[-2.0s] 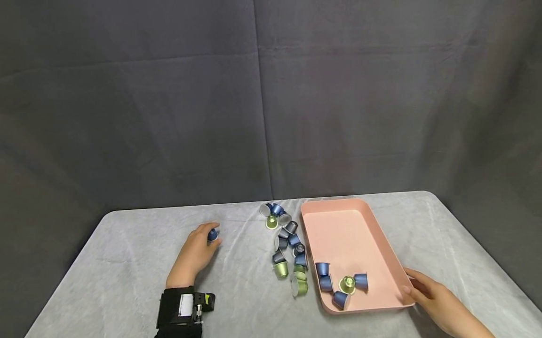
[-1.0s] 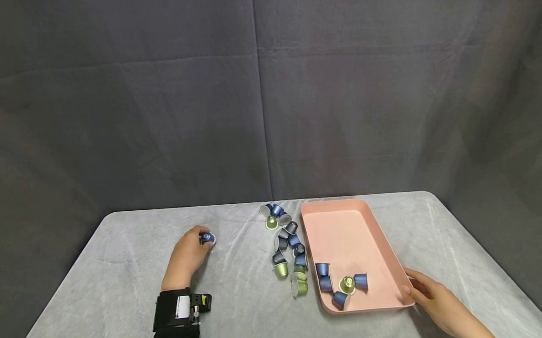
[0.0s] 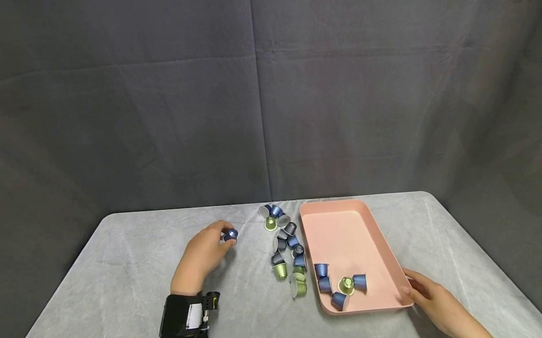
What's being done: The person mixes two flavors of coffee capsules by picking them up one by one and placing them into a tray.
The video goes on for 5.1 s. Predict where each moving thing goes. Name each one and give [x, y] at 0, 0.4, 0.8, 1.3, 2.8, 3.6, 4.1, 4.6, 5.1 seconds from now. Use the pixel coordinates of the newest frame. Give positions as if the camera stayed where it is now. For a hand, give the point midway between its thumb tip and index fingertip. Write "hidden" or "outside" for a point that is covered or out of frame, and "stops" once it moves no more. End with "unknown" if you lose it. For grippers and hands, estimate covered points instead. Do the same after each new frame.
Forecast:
blue coffee capsule: [229, 235] [252, 238] [266, 244] [298, 261] hidden [331, 300] stops
left hand: [238, 231] [257, 236] [271, 240] [300, 256] [332, 286] [328, 285] [313, 274] [290, 264] [281, 267]

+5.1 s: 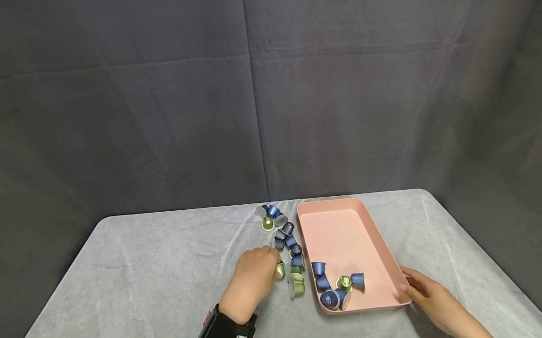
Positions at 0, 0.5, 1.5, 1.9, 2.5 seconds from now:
green coffee capsule: [280, 270] [283, 270] [287, 269] [289, 259] [297, 246]
left hand: [279, 267] [279, 265] [284, 264] [287, 252] [300, 240]

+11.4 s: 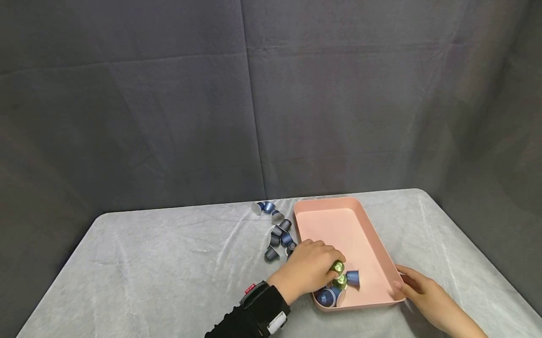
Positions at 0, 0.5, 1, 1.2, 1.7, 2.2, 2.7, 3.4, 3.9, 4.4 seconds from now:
left hand: [338, 262] [338, 263] [337, 264] [337, 263] [327, 259] [310, 253] [297, 265] [296, 275] [293, 281] [292, 286]

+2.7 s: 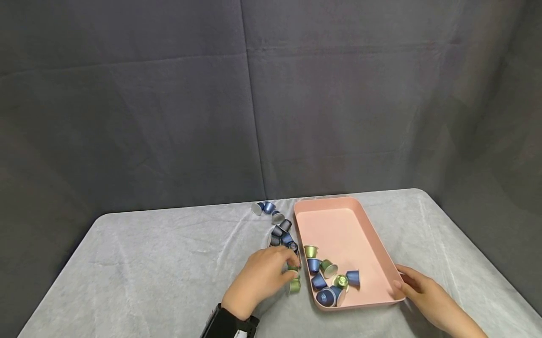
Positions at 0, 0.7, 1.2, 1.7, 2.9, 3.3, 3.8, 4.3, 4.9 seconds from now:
green coffee capsule: [294, 285] [295, 282] [292, 285] [292, 288] [289, 272] [296, 260] [302, 256] [309, 255] [321, 260]
left hand: [297, 265] [297, 275] [293, 280] [293, 285] [295, 267] [302, 257] [308, 252] [315, 251] [326, 258]

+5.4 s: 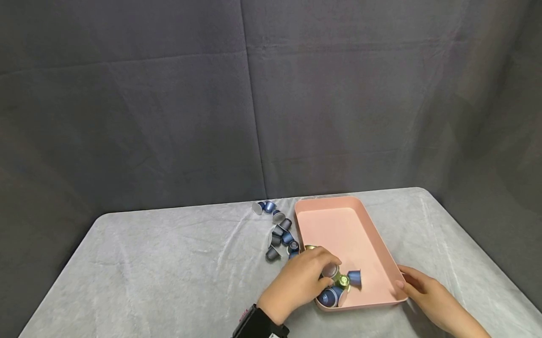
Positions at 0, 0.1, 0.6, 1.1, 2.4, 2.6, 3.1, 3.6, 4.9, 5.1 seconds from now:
left hand: [333, 267] [333, 267] [335, 270] [334, 270] [299, 244] [288, 240] [277, 245] [278, 251] stops

